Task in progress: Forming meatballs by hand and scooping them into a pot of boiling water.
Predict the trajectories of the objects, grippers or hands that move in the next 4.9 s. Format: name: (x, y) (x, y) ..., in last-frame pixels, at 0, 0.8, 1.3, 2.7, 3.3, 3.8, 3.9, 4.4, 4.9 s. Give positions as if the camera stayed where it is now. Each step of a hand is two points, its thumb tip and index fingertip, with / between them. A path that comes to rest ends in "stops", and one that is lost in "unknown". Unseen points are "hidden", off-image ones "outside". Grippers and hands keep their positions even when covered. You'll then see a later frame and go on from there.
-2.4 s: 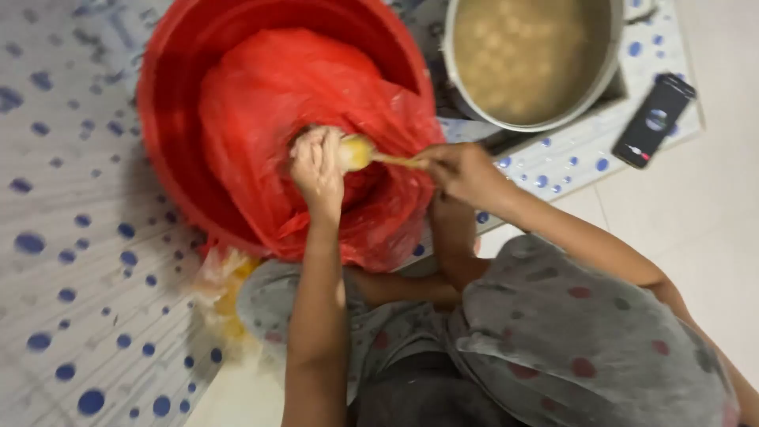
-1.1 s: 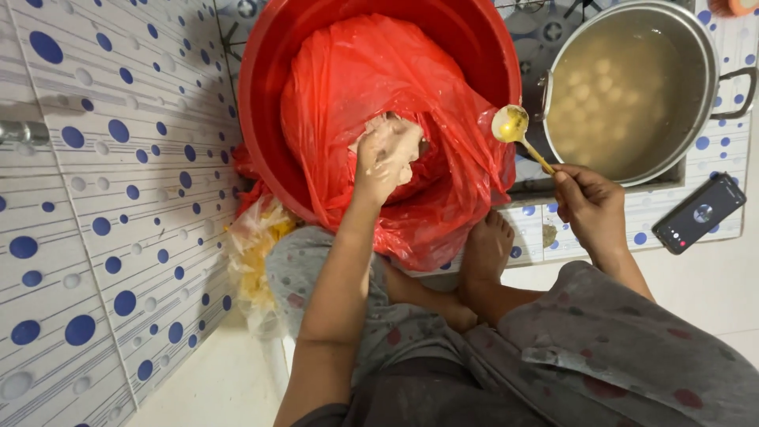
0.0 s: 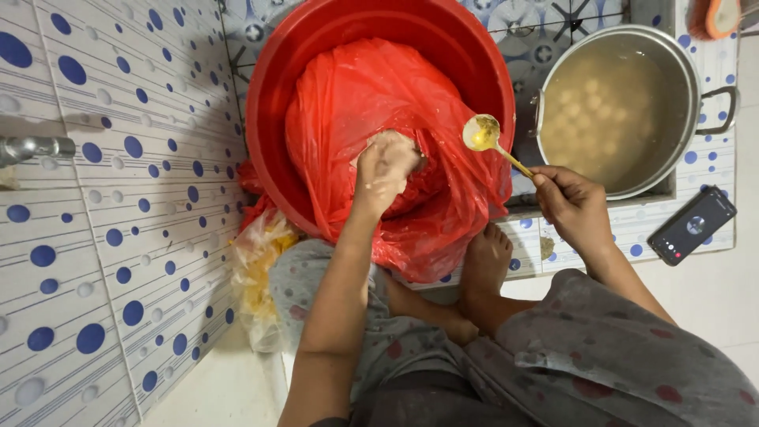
gold spoon: (500, 151) (469, 139) (433, 151) (445, 182) (522, 150) stops
pale meatball: hidden hidden hidden hidden (373, 146) (395, 150) (392, 155) (398, 150) (400, 152)
left hand: (396, 136)/(400, 140) (423, 145)/(414, 137) (415, 147)/(406, 147) (432, 150)/(430, 138) (408, 143)/(396, 143) (426, 153)/(415, 146) (413, 160)/(398, 169) (395, 137)/(408, 140) (410, 145)/(407, 141)
right hand: (541, 178)/(529, 173) (510, 169)/(500, 161) (471, 182)/(461, 173) (483, 196)/(471, 192) (560, 176)/(546, 172) stops

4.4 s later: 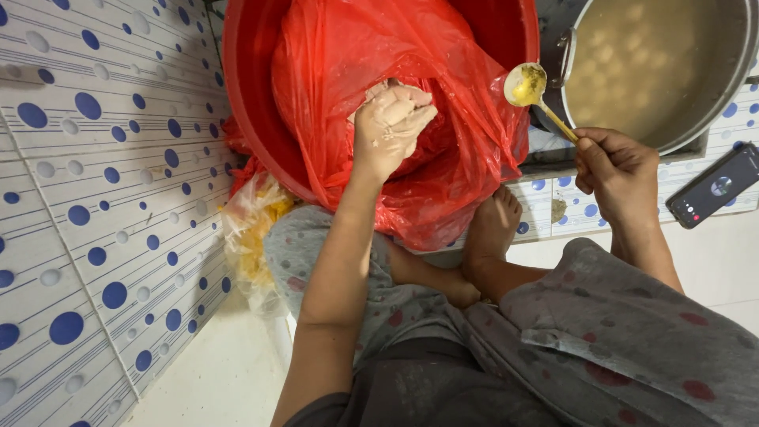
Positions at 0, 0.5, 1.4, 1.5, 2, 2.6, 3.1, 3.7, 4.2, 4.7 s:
gold spoon: (543, 106) (543, 106) (479, 99) (460, 103) (455, 134) (710, 33) (455, 162) (561, 85) (626, 93) (635, 99)
handful of meat paste: (397, 111) (396, 110) (407, 119) (406, 123) (395, 124) (396, 114) (412, 122) (376, 112) (398, 123) (383, 114)
pale meatball: (397, 110) (399, 112) (403, 115) (403, 118) (430, 124) hidden hidden hidden hidden hidden
pale meatball: hidden hidden hidden hidden hidden hidden hidden hidden (398, 116) (378, 113)
left hand: (394, 95)/(408, 98) (410, 103)/(407, 99) (442, 116)/(424, 107) (436, 114)/(417, 120) (417, 129)/(414, 118) (414, 114)/(394, 134) (443, 110)/(432, 102) (380, 83)/(376, 90) (437, 116)/(415, 120) (412, 105)/(396, 110)
right hand: (583, 139)/(571, 136) (581, 140)/(569, 135) (531, 140)/(519, 128) (511, 142)/(497, 129) (501, 155)/(488, 153) (703, 90)/(711, 63) (492, 168)/(480, 171) (613, 136)/(606, 139) (647, 124)/(643, 117) (664, 138)/(654, 125)

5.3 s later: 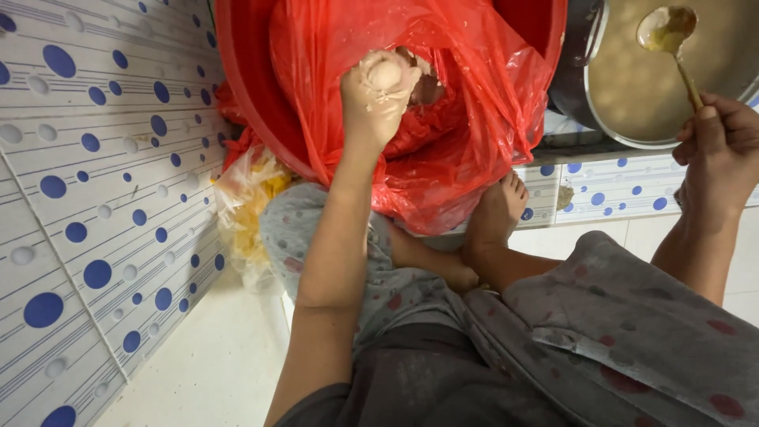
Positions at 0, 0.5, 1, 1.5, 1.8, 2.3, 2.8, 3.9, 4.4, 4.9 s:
gold spoon: (677, 57) (663, 57) (653, 57) (564, 61) (486, 68) (450, 91) (647, 61) (439, 119) (436, 122) (429, 133)
handful of meat paste: (387, 78) (395, 68) (396, 74) (396, 84) (404, 85) (403, 89) (401, 82) (397, 95) stops
pale meatball: (384, 75) (394, 73) (398, 77) (402, 81) (404, 84) (413, 83) (629, 31) hidden hidden hidden
left hand: (420, 71)/(406, 70) (418, 70)/(412, 54) (433, 67)/(426, 74) (390, 56)/(405, 81) (448, 89)/(428, 72) (421, 75)/(412, 74) (432, 65)/(423, 78) (420, 48)/(405, 59) (390, 58)/(397, 55) (373, 64)/(400, 61)
right hand: (707, 108)/(701, 100) (696, 108)/(690, 100) (687, 108)/(681, 99) (613, 105)/(603, 94) (540, 122)/(530, 101) (498, 129)/(484, 119) (662, 110)/(652, 107) (476, 146)/(464, 137) (469, 159)/(462, 137) (499, 165)/(468, 149)

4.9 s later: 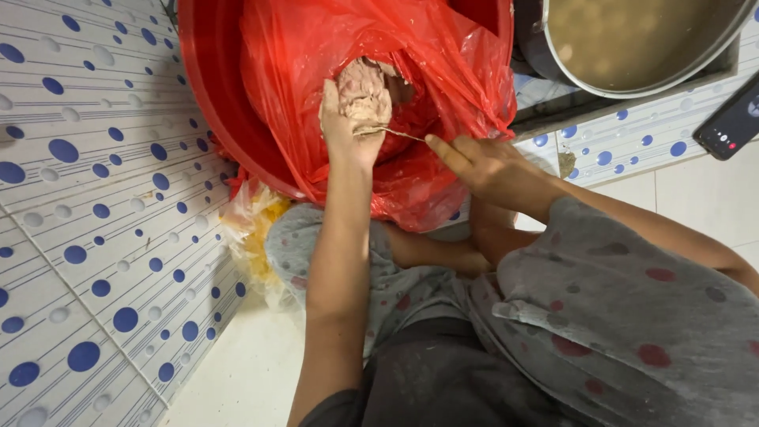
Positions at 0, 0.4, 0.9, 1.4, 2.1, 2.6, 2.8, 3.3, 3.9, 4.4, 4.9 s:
gold spoon: (394, 132) (421, 96) (510, 40) (503, 47) (504, 45) (507, 43) (506, 37) (394, 76) (422, 100) (602, 31) (437, 120)
handful of meat paste: (362, 101) (348, 102) (345, 87) (361, 103) (356, 104) (360, 99) (358, 98) (361, 98) (365, 99) (355, 94) (356, 92)
pale meatball: hidden hidden hidden (357, 103) (357, 101) (357, 98) (357, 92) (363, 96) (389, 91) (576, 26) hidden
left hand: (331, 78)/(356, 69) (343, 77)/(334, 66) (343, 73)/(345, 67) (391, 90)/(377, 105) (395, 95)/(373, 114) (391, 91)/(376, 88) (372, 80)/(373, 76) (401, 96)/(378, 94) (378, 99)/(381, 101) (372, 82)/(361, 107) (373, 82)/(365, 79)
right hand: (472, 147)/(434, 139) (490, 144)/(469, 119) (550, 87)/(541, 73) (546, 93)/(535, 80) (545, 90)/(534, 77) (547, 86)/(537, 74) (547, 81)/(538, 69) (469, 115)/(443, 98) (471, 120)/(459, 110) (634, 75)/(627, 58) (484, 131)/(476, 139)

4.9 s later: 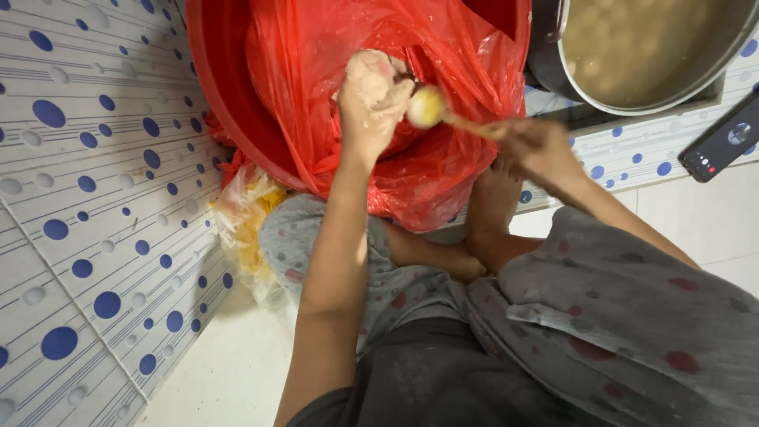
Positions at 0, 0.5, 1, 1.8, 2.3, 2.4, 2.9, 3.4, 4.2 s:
gold spoon: (451, 120) (431, 115) (400, 131) (526, 51) (530, 53) (529, 54) (526, 59) (526, 57) (445, 68)
handful of meat paste: (375, 83) (387, 87) (360, 100) (366, 94) (379, 89) (379, 91) (375, 81) stops
left hand: (392, 75)/(386, 71) (417, 79)/(410, 74) (318, 62)/(356, 79) (396, 87)/(383, 79) (391, 76)/(389, 70) (414, 91)/(396, 74) (405, 68)/(396, 67) (401, 79)/(369, 95) (404, 70)/(394, 76)
right hand: (497, 135)/(487, 142) (471, 124)/(454, 123) (470, 144)/(445, 136) (564, 96)/(555, 83) (570, 100)/(561, 86) (569, 98)/(561, 85) (565, 98)/(555, 85) (566, 98)/(556, 83) (500, 104)/(489, 88)

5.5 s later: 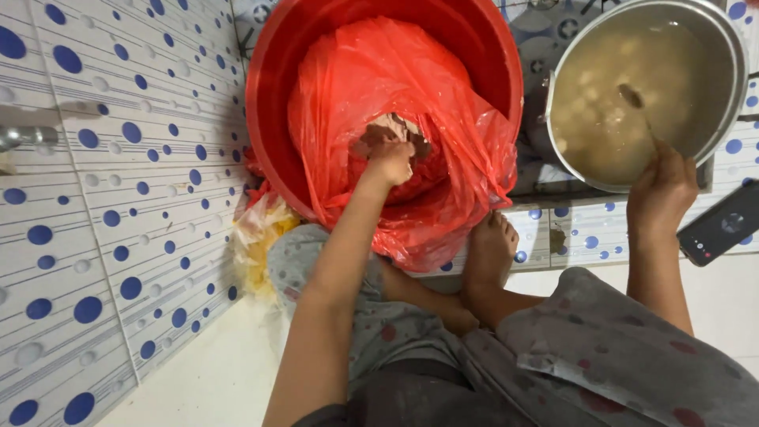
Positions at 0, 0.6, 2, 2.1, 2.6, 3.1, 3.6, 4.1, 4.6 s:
gold spoon: (644, 115) (634, 113) (633, 114) (632, 113) (624, 114) (584, 118) (542, 128) (564, 132) (569, 133)
handful of meat paste: (395, 154) (395, 209) (378, 168) (378, 167) (369, 148) (360, 136) (382, 138) (390, 144) (386, 131)
left hand: (403, 166)/(408, 160) (398, 214)/(395, 217) (387, 199)/(385, 190) (387, 197)/(393, 187) (381, 135)/(387, 141) (371, 124)/(359, 111) (378, 122)/(402, 125) (415, 133)/(401, 129) (405, 126)/(393, 114)
right hand: (664, 164)/(657, 138) (659, 157)/(653, 142) (658, 157)/(649, 145) (658, 157)/(649, 145) (653, 157)/(644, 146) (621, 159)/(613, 150) (581, 163)/(574, 152) (603, 169)/(596, 159) (608, 170)/(600, 162)

